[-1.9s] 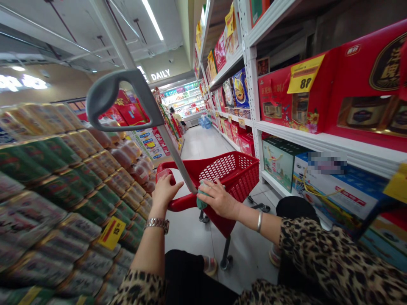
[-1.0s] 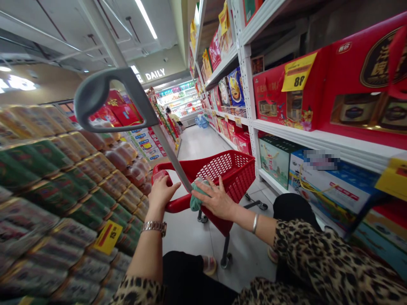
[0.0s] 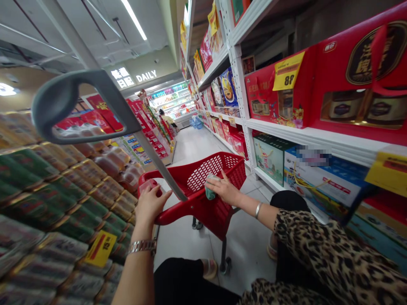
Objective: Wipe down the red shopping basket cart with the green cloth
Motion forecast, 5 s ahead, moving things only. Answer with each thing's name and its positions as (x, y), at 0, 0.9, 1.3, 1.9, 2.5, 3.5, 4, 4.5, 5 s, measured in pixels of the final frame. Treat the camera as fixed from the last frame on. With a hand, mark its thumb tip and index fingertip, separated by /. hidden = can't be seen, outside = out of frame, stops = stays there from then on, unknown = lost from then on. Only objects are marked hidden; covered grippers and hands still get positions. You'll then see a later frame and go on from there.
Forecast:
red shopping basket cart: (200, 184) (196, 192) (196, 186) (205, 180) (211, 174) (199, 191) (197, 194) stops
green cloth: (211, 188) (212, 190) (211, 200) (224, 178) (220, 170) (225, 186) (241, 174) (240, 167) (226, 174)
left hand: (169, 189)/(162, 188) (170, 188)/(163, 187) (178, 179)/(175, 175) (164, 174)/(169, 176) (202, 183)/(198, 173) unknown
right hand: (218, 189)/(204, 186) (217, 194)/(204, 187) (219, 203)/(203, 194) (230, 182)/(214, 174) (221, 179)/(207, 173) (228, 200)/(212, 196) (243, 189)/(228, 191) (241, 182)/(226, 185) (221, 185)/(212, 187)

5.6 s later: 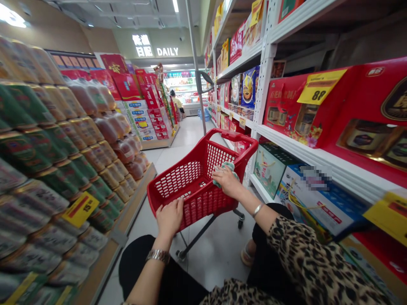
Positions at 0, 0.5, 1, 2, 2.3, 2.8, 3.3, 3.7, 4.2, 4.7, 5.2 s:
red shopping basket cart: (197, 185) (201, 187) (204, 178) (202, 192) stops
green cloth: (224, 173) (225, 180) (230, 174) (224, 231) (225, 234) (225, 233) (229, 227) (230, 245) (245, 210) (235, 205) (274, 225)
left hand: (181, 200)/(181, 206) (186, 202)/(186, 195) (190, 214)/(195, 210) (228, 229)/(221, 216) (230, 230)/(221, 216) (202, 206)/(218, 217) (222, 219)/(214, 215) (241, 224)/(247, 218) (213, 195)/(213, 197) (234, 191)/(227, 194) (249, 204)/(241, 204)
right hand: (222, 183)/(209, 180) (225, 192)/(211, 188) (228, 185)/(217, 182) (242, 204)/(246, 204) (260, 197)/(265, 209) (237, 228)/(232, 232) (249, 210)/(247, 209) (245, 220)/(234, 207) (248, 209)/(240, 187) (271, 201)/(262, 196) (294, 212)/(282, 209)

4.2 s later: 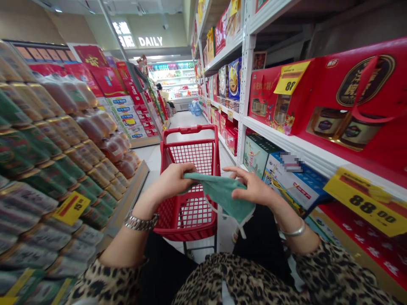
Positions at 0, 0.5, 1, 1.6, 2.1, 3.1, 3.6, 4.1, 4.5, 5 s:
green cloth: (224, 193) (215, 190) (253, 205) (249, 208) (253, 212) (246, 214) (258, 216) (257, 215) (250, 212) (247, 210)
left hand: (194, 182)/(195, 184) (210, 177)/(206, 180) (230, 189)/(224, 190) (228, 200)/(233, 201) (236, 199)/(239, 198) (247, 206)/(245, 211) (238, 212)/(241, 207) (238, 204)/(239, 204) (236, 191)/(242, 190) (241, 192)/(240, 194)
right hand: (226, 192)/(221, 174) (248, 185)/(241, 181) (271, 193)/(261, 191) (266, 217)/(260, 217) (267, 210)/(263, 208) (261, 218)/(253, 205) (277, 205)/(275, 207) (277, 206)/(273, 207) (273, 207)/(271, 202) (268, 211)/(267, 213)

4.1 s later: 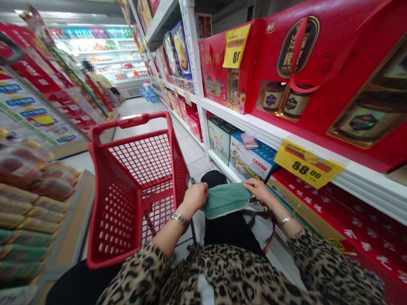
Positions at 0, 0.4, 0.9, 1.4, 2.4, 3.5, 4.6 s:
green cloth: (226, 199) (219, 199) (216, 198) (220, 177) (221, 197) (220, 184) (201, 191)
left hand: (206, 194)/(207, 194) (202, 182)/(209, 179) (207, 182)/(207, 184) (200, 169)/(199, 173) (195, 195)/(198, 199) (231, 209)/(218, 177) (193, 185)/(197, 174)
right hand: (242, 185)/(239, 186) (239, 186)/(237, 182) (235, 191)/(234, 194) (253, 166)/(245, 168) (243, 194)/(238, 197) (208, 164)/(213, 160) (217, 198)/(223, 193)

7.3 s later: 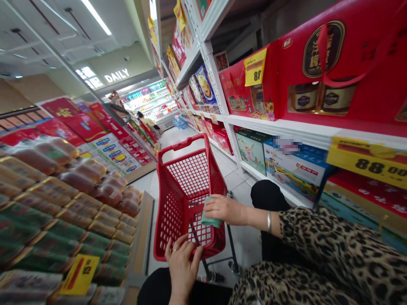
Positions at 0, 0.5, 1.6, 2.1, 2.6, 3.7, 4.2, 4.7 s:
red shopping basket cart: (189, 199) (193, 199) (193, 194) (205, 192) (196, 195) (184, 193) (172, 199) (158, 214)
green cloth: (211, 213) (208, 180) (211, 168) (203, 195) (220, 160) (209, 162) (206, 166) (194, 192)
left hand: (200, 247)/(199, 253) (191, 245)/(191, 249) (179, 236)/(181, 235) (173, 233)/(181, 235) (164, 232)/(173, 234) (187, 196)/(184, 192) (166, 207)/(169, 208) (186, 199)/(184, 192)
right hand: (210, 217)/(203, 220) (205, 184)/(200, 181) (211, 169)/(208, 170) (201, 198)/(196, 199) (221, 158)/(216, 160) (211, 159)/(207, 160) (206, 159)/(206, 162) (198, 193)/(188, 189)

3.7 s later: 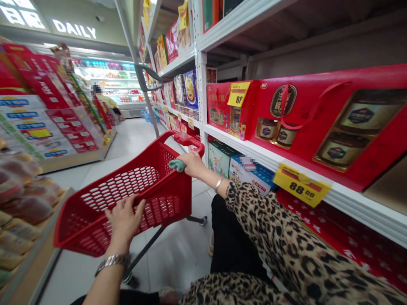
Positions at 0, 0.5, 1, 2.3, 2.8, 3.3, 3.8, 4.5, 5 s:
red shopping basket cart: (137, 197) (117, 202) (92, 220) (103, 206) (106, 205) (115, 204) (102, 217) (105, 218) (144, 199)
green cloth: (177, 165) (174, 169) (153, 195) hidden (114, 188) (137, 175) (151, 183) (141, 204) (110, 211)
left hand: (140, 200)/(137, 196) (105, 213)/(107, 215) (141, 203)/(140, 195) (82, 207)/(96, 210) unknown
right hand: (181, 163)/(176, 163) (176, 162)/(175, 165) (158, 197)/(146, 191) unknown

